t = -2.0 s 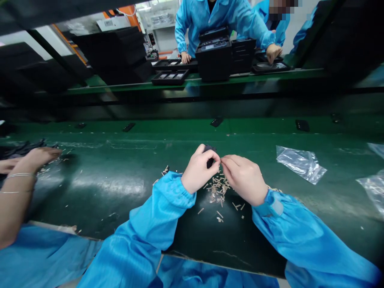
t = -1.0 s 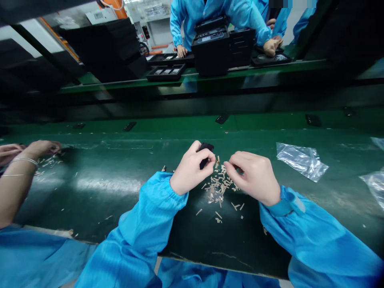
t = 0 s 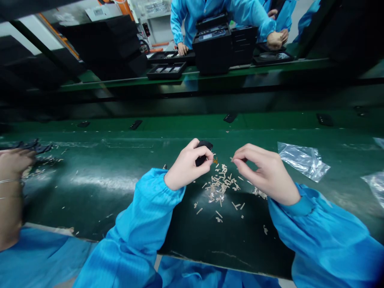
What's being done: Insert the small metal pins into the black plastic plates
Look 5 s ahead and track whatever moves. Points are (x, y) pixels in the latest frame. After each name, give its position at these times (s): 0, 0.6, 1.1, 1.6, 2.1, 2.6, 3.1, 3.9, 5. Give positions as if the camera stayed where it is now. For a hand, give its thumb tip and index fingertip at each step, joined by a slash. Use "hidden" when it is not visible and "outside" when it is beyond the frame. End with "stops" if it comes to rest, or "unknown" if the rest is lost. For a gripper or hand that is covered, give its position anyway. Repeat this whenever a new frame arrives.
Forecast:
black plastic plate: (204, 150) (214, 159) (212, 155) (213, 160) (213, 160) (215, 161) (216, 161) (215, 159) (217, 163)
small metal pin: (215, 161) (223, 171) (230, 163) (227, 166) (225, 168) (227, 169) (229, 169) (231, 169) hidden
left hand: (210, 162)/(211, 165) (223, 172)/(220, 174) (215, 164)/(212, 133) (217, 170)/(211, 143) (216, 170)/(216, 143) (217, 171)/(221, 145) (217, 171)/(222, 144) (217, 169)/(218, 140) (218, 170)/(219, 141)
right hand: (233, 160)/(233, 169) (232, 170)/(227, 175) (234, 162)/(235, 167) (232, 168)/(234, 173) (231, 170)/(230, 175) (231, 169)/(233, 175) (231, 168)/(233, 174) (234, 170)/(234, 174) (235, 176)/(238, 183)

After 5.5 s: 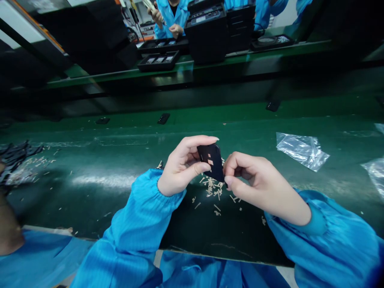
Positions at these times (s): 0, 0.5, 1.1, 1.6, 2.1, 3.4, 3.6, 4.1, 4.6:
black plastic plate: (212, 162) (210, 160) (209, 163) (207, 165) (208, 167) (199, 165) (199, 164) (197, 160) (196, 160)
left hand: (213, 166)/(212, 140) (215, 166)/(213, 134) (217, 166)/(213, 140) (218, 165)/(209, 146) (220, 166)/(211, 150) (212, 173)/(195, 147) (211, 169)/(197, 142) (212, 164)/(200, 140) (207, 166)/(193, 140)
right hand: (228, 178)/(233, 183) (223, 174)/(229, 181) (226, 174)/(230, 179) (226, 171)/(228, 174) (228, 174)/(226, 170) (228, 169)/(234, 184) (226, 171)/(232, 184) (223, 168)/(230, 180) (225, 173)/(229, 182)

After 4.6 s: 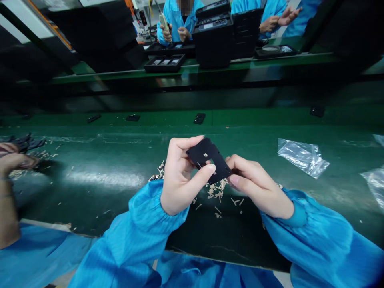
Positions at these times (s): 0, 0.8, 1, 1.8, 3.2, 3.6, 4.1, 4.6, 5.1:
black plastic plate: (209, 160) (216, 160) (246, 151) (210, 114) (196, 121) stops
small metal pin: hidden hidden hidden hidden hidden (187, 168) (188, 173) (190, 167) (212, 166)
left hand: (213, 167)/(201, 141) (213, 168)/(203, 142) (211, 163)/(200, 140) (201, 118)/(194, 120) (180, 170)/(181, 174) (185, 169)/(183, 169) (186, 171)/(188, 173) (187, 170)/(189, 169) (209, 168)/(210, 173)
right hand: (230, 175)/(233, 184) (229, 172)/(237, 184) (225, 173)/(234, 179) (224, 169)/(236, 172) (216, 180)/(222, 187) (212, 183)/(217, 189) (195, 173)/(196, 173) (196, 165)/(197, 171) (216, 168)/(214, 169)

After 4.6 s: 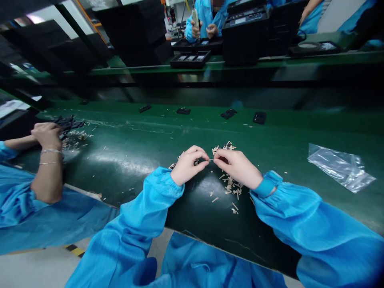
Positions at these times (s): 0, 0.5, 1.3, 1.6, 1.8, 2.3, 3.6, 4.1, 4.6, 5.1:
black plastic plate: hidden hidden hidden hidden hidden hidden hidden (187, 182) (198, 172) (243, 166)
small metal pin: (211, 160) (235, 161) (236, 167) (234, 164) (236, 165) (236, 166) (237, 166) (238, 166) (239, 167) (241, 163)
left hand: (207, 162)/(209, 162) (231, 163)/(233, 168) (233, 167)/(233, 172) (230, 164)/(231, 169) (232, 165)/(232, 168) (233, 168)/(233, 172) (229, 164)/(234, 164) (184, 186)/(188, 172) (191, 176)/(196, 171) (231, 170)/(227, 165)
right hand: (217, 159)/(218, 165) (240, 163)/(237, 165) (241, 167)/(237, 172) (244, 165)/(244, 172) (242, 165)/(240, 168) (241, 166)/(235, 169) (240, 165)/(241, 168) (240, 167)/(243, 171) (242, 166)/(245, 172) (246, 165)/(247, 171)

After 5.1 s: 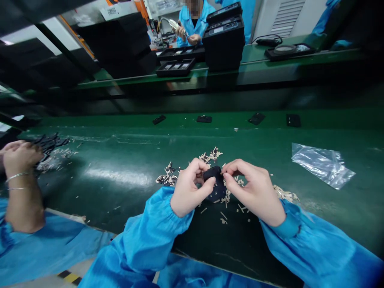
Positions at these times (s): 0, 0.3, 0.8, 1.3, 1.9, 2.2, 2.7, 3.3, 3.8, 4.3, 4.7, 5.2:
black plastic plate: (215, 181) (216, 183) (215, 182) (216, 183) (216, 185) (216, 187) (215, 192) (214, 194) (215, 189) (216, 191) (217, 196) (207, 175)
small metal pin: (222, 172) (222, 171) (222, 172) (224, 172) (224, 173) (225, 174) (226, 177) (226, 187) hidden hidden hidden hidden
left hand: (213, 180)/(209, 176) (215, 183)/(212, 181) (215, 183)/(214, 182) (216, 185)/(214, 183) (215, 186)/(214, 184) (216, 186)/(214, 184) (216, 187)/(210, 183) (215, 188)/(215, 180) (217, 185)/(221, 182) (215, 188)/(223, 192) (213, 190)/(222, 200) (201, 174)/(212, 166)
right hand: (227, 174)/(229, 180) (228, 174)/(228, 180) (227, 176)/(224, 180) (228, 174)/(227, 179) (229, 176)/(228, 181) (228, 176)/(228, 181) (229, 179)/(229, 185) (225, 188)/(227, 195) (225, 192)/(229, 200) (222, 199)/(228, 209) (222, 203)/(229, 212) (226, 176)/(227, 183)

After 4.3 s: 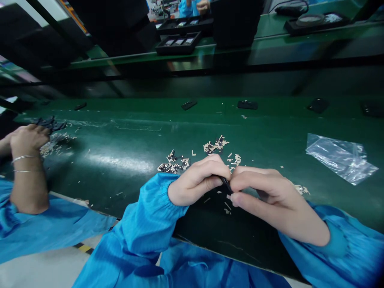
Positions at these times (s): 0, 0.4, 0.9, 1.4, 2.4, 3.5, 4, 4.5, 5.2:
black plastic plate: (224, 184) (225, 189) (214, 166) (194, 138) (217, 161) (217, 162) (216, 159) (216, 159) (218, 173)
small metal pin: hidden hidden hidden hidden hidden (230, 161) (229, 161) (230, 163) (231, 170)
left hand: (224, 181)/(233, 186) (221, 183)/(231, 194) (208, 165)/(221, 156) (191, 143)/(198, 145) (225, 165)/(227, 163) (225, 165)/(228, 169) (223, 164)/(226, 167) (221, 164)/(226, 166) (226, 168)/(228, 172)
right hand: (231, 193)/(237, 204) (231, 197)/(238, 207) (236, 168)/(236, 175) (221, 156)/(219, 154) (224, 161)/(227, 164) (235, 165)/(231, 168) (237, 164)/(237, 166) (241, 163)/(238, 169) (240, 169)/(236, 172)

